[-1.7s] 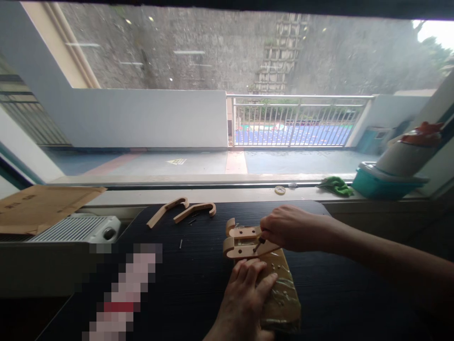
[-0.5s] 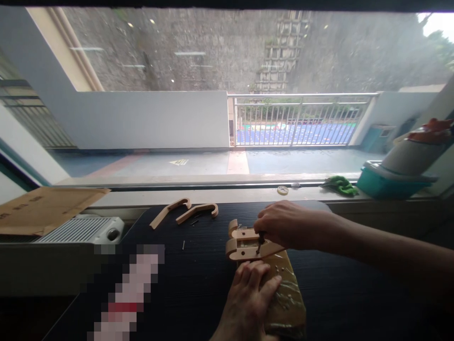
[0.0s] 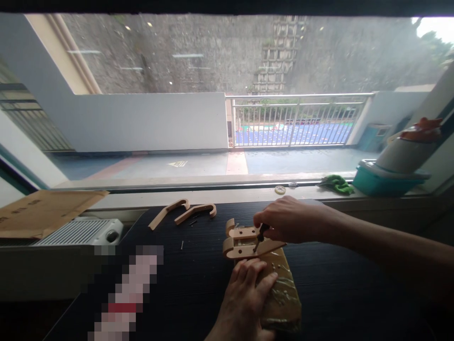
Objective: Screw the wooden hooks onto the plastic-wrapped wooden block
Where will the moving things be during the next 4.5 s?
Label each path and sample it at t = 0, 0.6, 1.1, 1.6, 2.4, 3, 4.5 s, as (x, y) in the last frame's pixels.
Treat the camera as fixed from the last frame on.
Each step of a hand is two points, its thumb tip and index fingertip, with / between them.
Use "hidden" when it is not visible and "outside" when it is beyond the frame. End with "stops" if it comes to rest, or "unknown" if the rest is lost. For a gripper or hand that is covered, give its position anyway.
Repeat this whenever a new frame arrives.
plastic-wrapped wooden block with two hooks attached: (270, 278) (269, 277) (269, 277) (269, 278) (264, 280) (265, 280) (251, 297)
black-handled screwdriver: (261, 236) (257, 236) (257, 235) (260, 227) (286, 239) (289, 241) hidden
left hand: (268, 329)/(278, 277) (274, 327)/(279, 277) (274, 327)/(278, 276) (258, 318)/(270, 286) (245, 281)/(240, 258) (246, 279)/(242, 258) (194, 317)/(195, 290)
right hand: (268, 231)/(266, 233) (253, 227)/(264, 230) (264, 231)/(264, 237) (255, 221)/(260, 227) (280, 244)/(276, 240) (279, 243)/(276, 240) unknown

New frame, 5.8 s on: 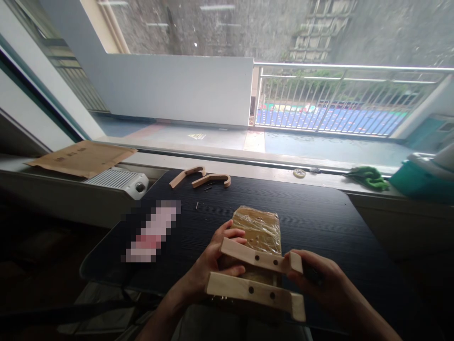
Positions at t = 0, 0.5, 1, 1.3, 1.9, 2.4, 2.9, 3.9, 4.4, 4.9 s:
plastic-wrapped wooden block with two hooks attached: (256, 258) (260, 257) (260, 254) (259, 254) (260, 253) (259, 255) (260, 252) (262, 247) (263, 251) (255, 209)
black-handled screwdriver: (308, 271) (353, 242) (272, 241) (276, 243) (270, 242) (271, 238) (268, 237) (283, 239) (300, 229) (272, 229)
left hand: (243, 269)/(248, 245) (247, 261)/(250, 244) (251, 260)/(251, 235) (253, 258)/(255, 243) (257, 255)/(261, 242) (256, 255)/(259, 243) (256, 254)/(259, 242) (235, 211)/(231, 202) (238, 249)/(245, 234) (229, 209)/(224, 196)
right hand: (290, 272)/(285, 261) (345, 241)/(342, 239) (267, 225)/(269, 240) (278, 252)/(277, 254) (277, 240)/(282, 256) (281, 237)/(277, 245) (274, 236)/(279, 246) (294, 237)/(301, 249) (317, 237)/(302, 229) (288, 236)/(274, 229)

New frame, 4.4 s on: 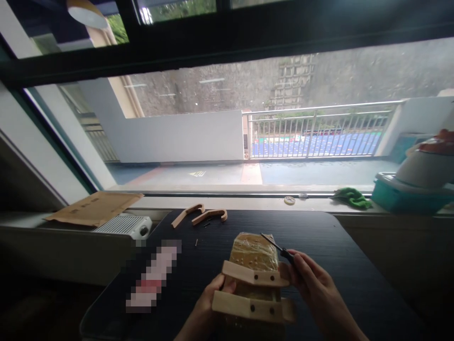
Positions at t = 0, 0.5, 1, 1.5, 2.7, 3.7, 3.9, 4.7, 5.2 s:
plastic-wrapped wooden block with two hooks attached: (255, 278) (246, 239) (247, 217) (247, 216) (242, 216) stops
black-handled screwdriver: (283, 252) (261, 255) (264, 238) (260, 234) (257, 231) (258, 231) (254, 231) (258, 229) (258, 229)
left hand: (233, 279)/(240, 266) (224, 241)/(220, 230) (239, 228)/(230, 211) (241, 228)/(230, 213) (238, 230)/(229, 216) (238, 230)/(227, 216) (238, 230)/(227, 217) (240, 235)/(228, 221) (239, 235)/(228, 220)
right hand: (296, 257)/(287, 252) (273, 261)/(264, 256) (267, 243)/(263, 236) (264, 242)/(260, 232) (259, 236)/(256, 230) (260, 234)/(257, 230) (264, 234)/(257, 238) (265, 234)/(258, 233) (258, 230)/(257, 231)

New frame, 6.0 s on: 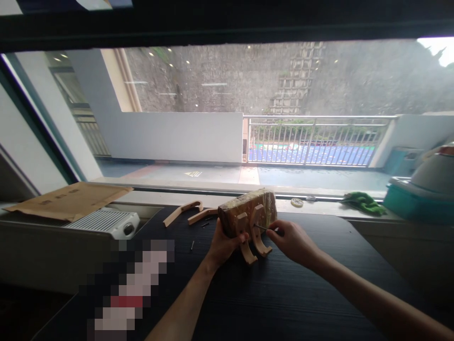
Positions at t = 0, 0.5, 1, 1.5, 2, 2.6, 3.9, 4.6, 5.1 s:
right hand: (269, 231)/(268, 233) (269, 235)/(267, 239) (280, 236)/(272, 229) (276, 235)/(274, 236) (277, 237)/(274, 237) (282, 238)/(275, 240) (279, 239)/(273, 232) (279, 242)/(273, 232) (278, 233)/(277, 234)

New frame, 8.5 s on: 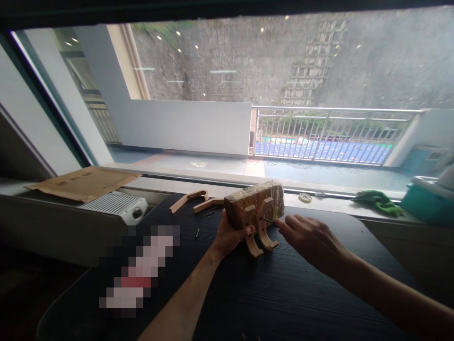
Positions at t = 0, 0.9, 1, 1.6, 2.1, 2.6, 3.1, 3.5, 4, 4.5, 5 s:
plastic-wrapped wooden block with two hooks attached: (255, 206) (254, 204) (255, 205) (255, 205) (255, 205) (255, 206) (255, 205) (255, 206) (254, 205) (259, 209) (263, 213)
black-handled screwdriver: (277, 223) (277, 224) (278, 225) (277, 226) (275, 223) (278, 225) (278, 224) (279, 224) (280, 225) (293, 222) (279, 252)
left hand: (252, 228)/(239, 210) (253, 228)/(240, 208) (253, 228)/(240, 209) (253, 228)/(239, 209) (252, 229)/(239, 210) (253, 228)/(238, 210) (252, 229)/(239, 209) (252, 229)/(239, 209) (253, 228)/(239, 210) (243, 215)/(241, 210) (249, 221)/(243, 210)
right hand: (289, 228)/(278, 225) (283, 231)/(277, 226) (283, 229)/(280, 226) (284, 230)/(276, 224) (288, 230)/(275, 224) (280, 228)/(277, 225) (280, 228)/(278, 226) (287, 231)/(280, 221) (282, 224)/(282, 233) (290, 230)/(290, 229) (270, 253)/(267, 252)

